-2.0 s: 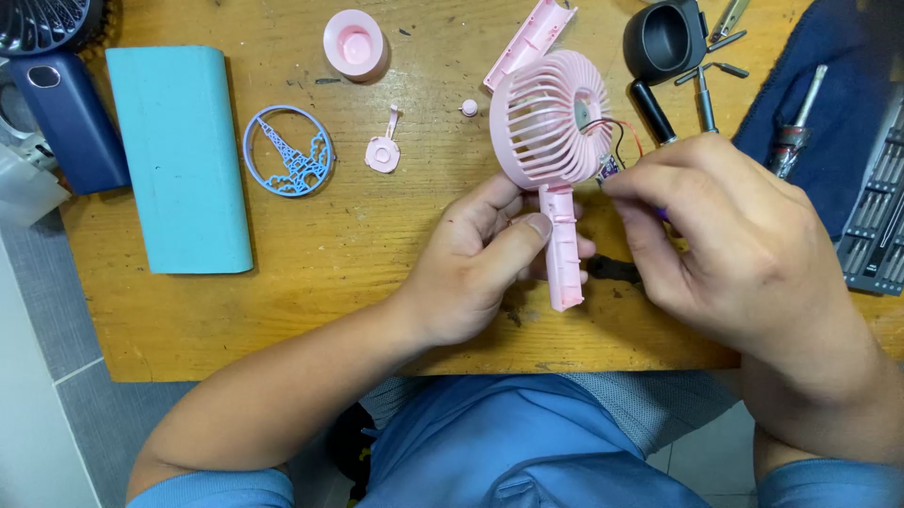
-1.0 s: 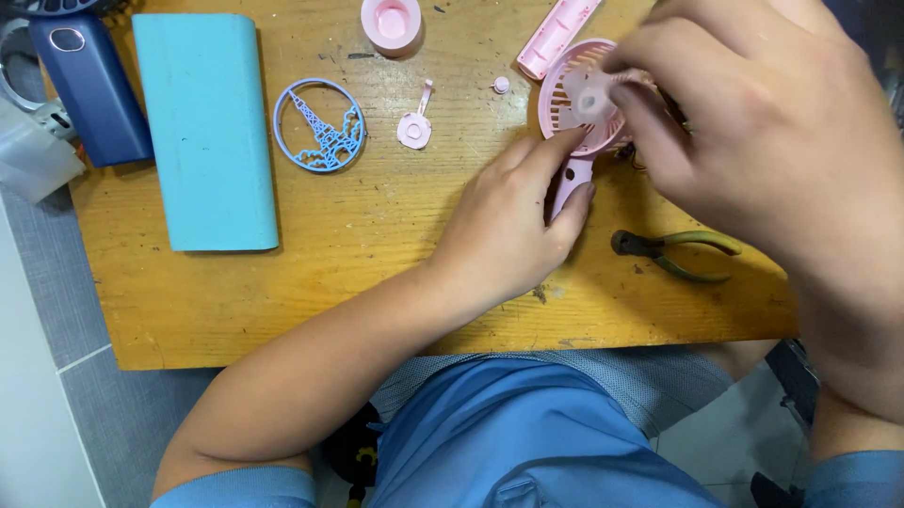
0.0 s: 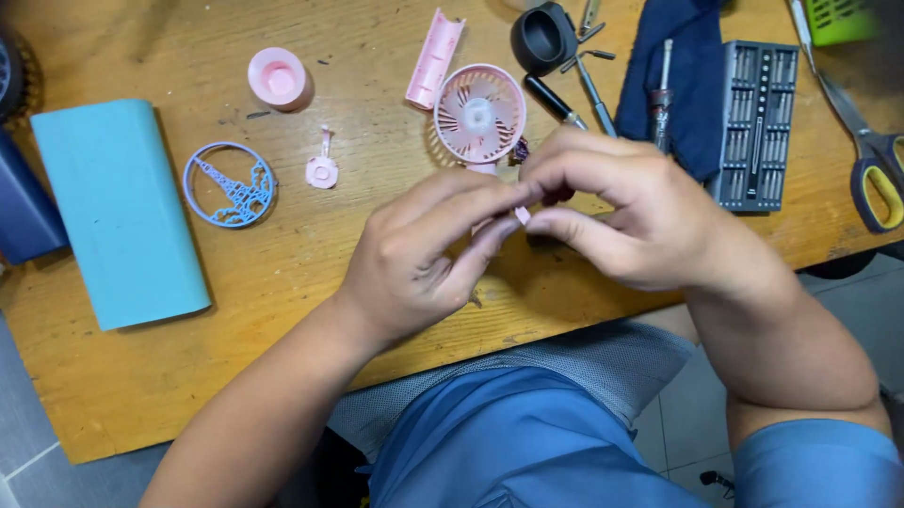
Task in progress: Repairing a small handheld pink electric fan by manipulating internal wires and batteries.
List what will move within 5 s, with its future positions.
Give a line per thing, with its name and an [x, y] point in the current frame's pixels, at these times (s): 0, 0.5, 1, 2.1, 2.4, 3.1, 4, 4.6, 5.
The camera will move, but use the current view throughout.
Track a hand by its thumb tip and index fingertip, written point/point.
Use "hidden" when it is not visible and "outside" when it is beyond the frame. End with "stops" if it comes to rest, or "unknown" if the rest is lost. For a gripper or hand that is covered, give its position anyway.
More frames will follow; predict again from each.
small round pink button: [523, 214] [542, 272] [552, 256] [539, 242] [538, 237] [528, 233] [545, 241] [558, 247] hidden
dark blue cloth: [678, 78] [678, 78] [678, 78] [678, 78] [678, 78] [785, 36] [490, 233] [546, 272] [529, 261]
dark-handled soldering iron: [661, 106] [661, 106] [661, 106] [669, 84] outside [664, 102] stops
left hand: [506, 225]/[523, 190] [524, 279]/[534, 265] [527, 258]/[540, 253] [513, 252]/[520, 242] [512, 248]/[518, 238] [506, 246]/[510, 241] [490, 248]/[493, 234] [458, 247]/[473, 228] [505, 304]/[507, 227]
right hand: [535, 223]/[525, 200] [548, 277]/[535, 276] [559, 244]/[533, 255] [662, 120]/[680, 59] [670, 3]/[680, 33] [830, 54]/[837, 50] [529, 240]/[519, 219] [571, 257]/[587, 236] [555, 269]/[562, 255]

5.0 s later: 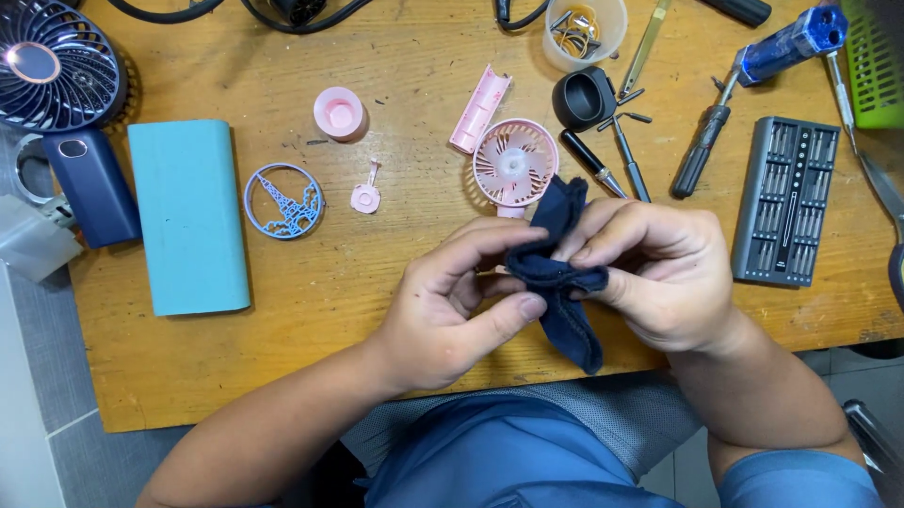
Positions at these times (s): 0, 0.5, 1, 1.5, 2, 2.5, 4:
dark blue cloth: [558, 271] [536, 287] [537, 292] [529, 293] [524, 302] [538, 300] [517, 276]
left hand: [530, 310]/[541, 238] [511, 307]/[523, 273] [519, 314]/[529, 285] [515, 309]/[523, 281] [520, 309]/[518, 297] [519, 317]/[529, 284] [509, 308]/[510, 281]
right hand: [582, 282]/[590, 269] [555, 287]/[553, 269] [559, 300]/[559, 278] [546, 292]/[547, 293] [550, 303]/[549, 300] [562, 300]/[567, 287] [536, 309]/[538, 275]

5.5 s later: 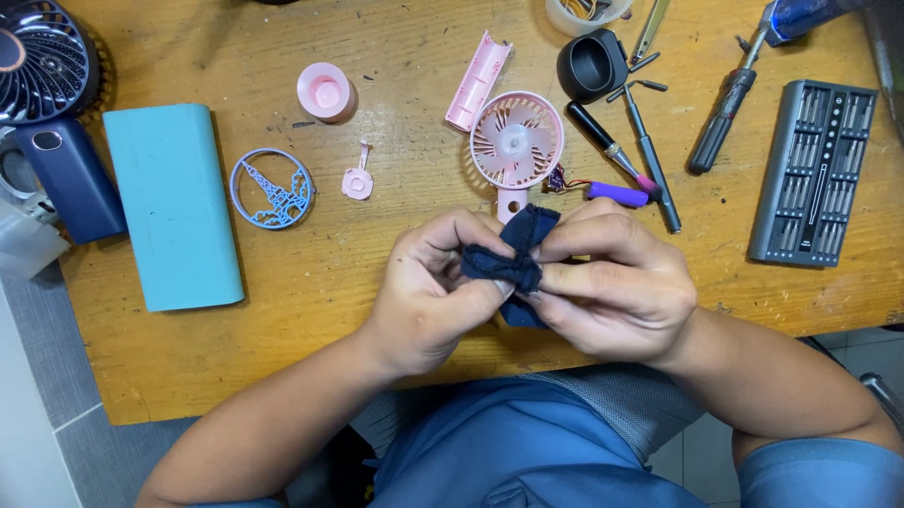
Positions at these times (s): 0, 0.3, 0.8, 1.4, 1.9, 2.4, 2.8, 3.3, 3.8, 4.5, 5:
small round pink button: hidden hidden [536, 261] [529, 274] [524, 286] [767, 14] [756, 1] hidden hidden [665, 54] [708, 25]
dark blue cloth: [516, 264] [551, 280] [522, 260] [532, 276] [496, 284] [121, 175] [108, 290] stops
left hand: [500, 290]/[501, 262] [526, 315]/[532, 276] [513, 282]/[502, 250] [521, 295]/[518, 258] [473, 310]/[455, 275] [99, 188]/[83, 159] [66, 277]/outside [306, 262]/[313, 235] [300, 257]/[307, 231] [314, 252]/[319, 225] [310, 254]/[312, 221]
right hand: [531, 293]/[535, 280] [585, 262]/[602, 253] [536, 266]/[537, 239] [532, 293]/[554, 268] [516, 284]/[533, 275] [758, 11]/outside [743, 1]/[764, 8] [747, 14]/[761, 19] [705, 5]/[709, 63] [658, 57]/[678, 25] [692, 22]/[710, 8]

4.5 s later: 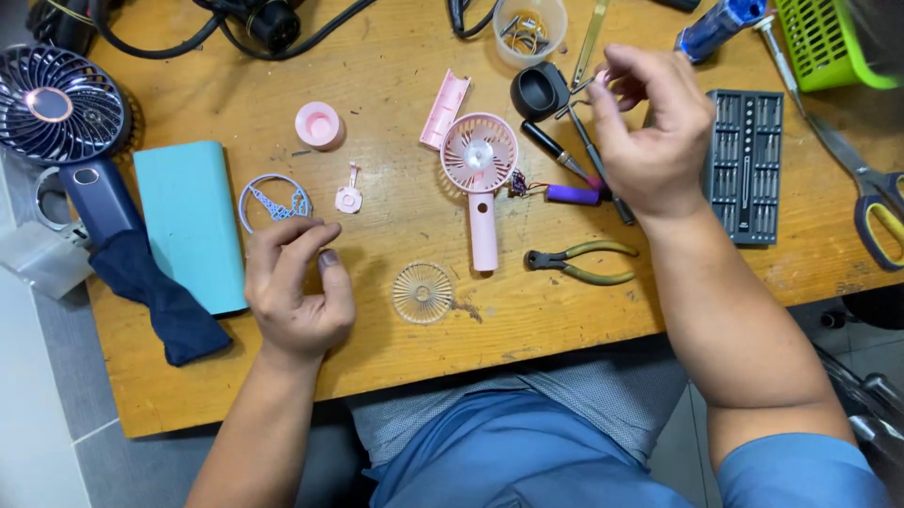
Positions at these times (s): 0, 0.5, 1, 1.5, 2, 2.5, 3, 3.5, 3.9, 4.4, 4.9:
pink handheld fan body: [479, 174] [479, 174] [479, 174] [479, 174] [479, 174] [479, 174] [487, 170] [492, 156] [478, 130] [514, 151] [507, 140]
small round pink button: [602, 76] [627, 50] [623, 110] [612, 126] [620, 131] [603, 124] [621, 161] [603, 122] [561, 190] [550, 202] hidden
left hand: [326, 256]/[331, 230] [322, 257]/[325, 226] [316, 261]/[323, 231] [312, 279]/[322, 266] [297, 265]/[301, 245] [494, 241]/[445, 242] [488, 231]/[464, 164] [499, 224]/[472, 133] [493, 226]/[468, 132] [502, 240]/[501, 165] [506, 234]/[501, 159]
right hand: [598, 80]/[605, 53] [616, 51]/[625, 37] [607, 121]/[622, 98] [608, 128]/[623, 117] [611, 126]/[618, 117] [597, 122]/[597, 107] [607, 160]/[616, 141] [594, 142]/[616, 94] [562, 213]/[570, 178] [548, 219]/[557, 188] [532, 222]/[532, 194]

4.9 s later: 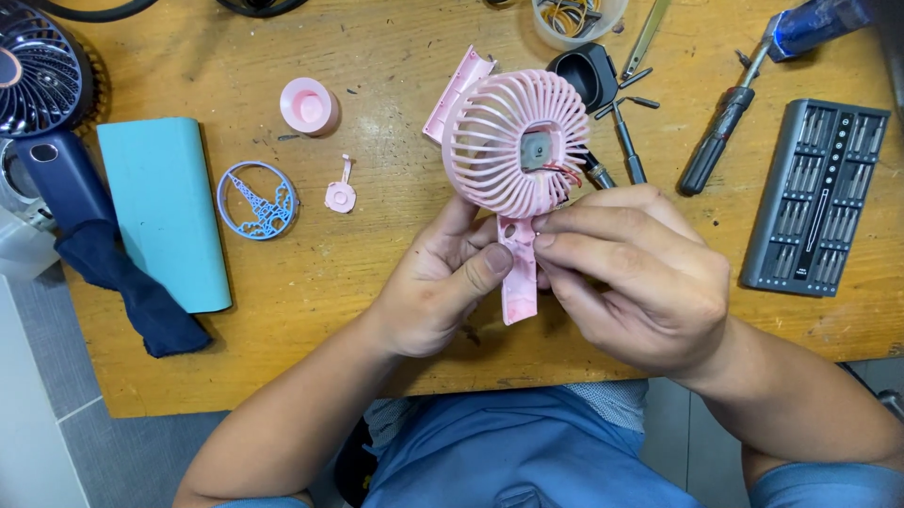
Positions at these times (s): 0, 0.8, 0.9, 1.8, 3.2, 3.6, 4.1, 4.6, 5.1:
pink handheld fan body: [516, 169] [508, 175] [510, 176] [508, 180] [503, 173] [484, 158] [488, 172] [495, 166] [498, 165]
left hand: [508, 264]/[512, 173] [520, 280]/[520, 205] [520, 281]/[519, 199] [516, 285]/[513, 205] [510, 275]/[504, 179] [480, 246]/[483, 160] [483, 256]/[486, 167] [485, 255]/[488, 162] [487, 256]/[492, 156]
right hand: [536, 265]/[537, 244] [524, 273]/[531, 251] [527, 273]/[530, 257] [527, 257]/[540, 236] [524, 261]/[525, 231] [521, 427]/[522, 418] [493, 393]/[492, 375] [484, 396]/[489, 368] [485, 414]/[493, 399]

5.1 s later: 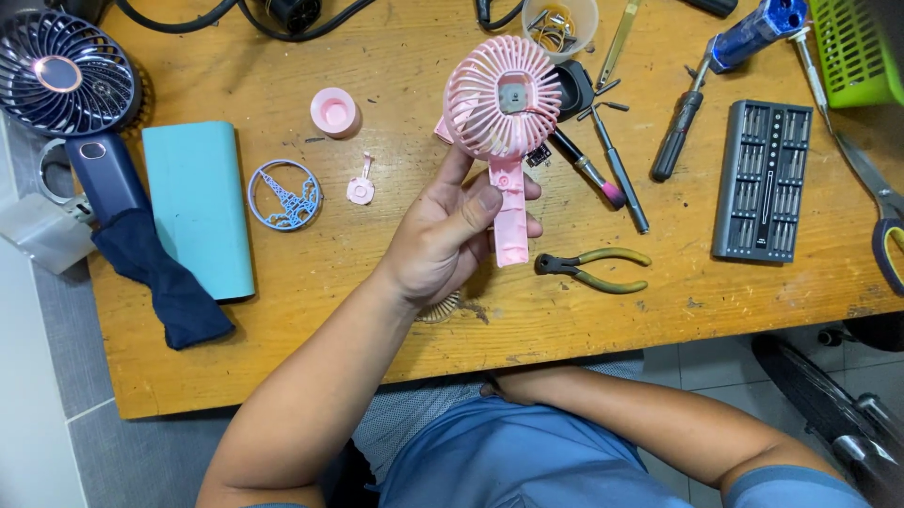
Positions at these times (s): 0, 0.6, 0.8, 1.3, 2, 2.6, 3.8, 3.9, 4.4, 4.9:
pink handheld fan body: [503, 124] [501, 123] [488, 125] [503, 124] [475, 157] [475, 154] [484, 158] [485, 160] stops
small round pink button: [504, 179] [499, 176] [491, 181] [500, 188] [491, 209] [491, 205] hidden hidden hidden hidden
small wired circuit board: [537, 152] [535, 154] [526, 152] [551, 164] [530, 229] [533, 212] [524, 228] stops
left hand: [495, 202]/[495, 127] [493, 202]/[496, 134] [483, 203]/[482, 132] [491, 214]/[489, 128] [493, 237]/[480, 166] [492, 238]/[474, 161] [501, 238]/[491, 177] [500, 239]/[492, 178] [499, 242]/[492, 182] [498, 242]/[490, 173]
right hand: [481, 416]/[488, 403] [494, 438]/[474, 406] [565, 484]/[517, 475] [535, 211]/[527, 151] [524, 248]/[529, 240] [525, 232]/[543, 194] [515, 251]/[532, 214] [513, 250]/[528, 213] [514, 251]/[527, 216] [516, 248]/[526, 221]

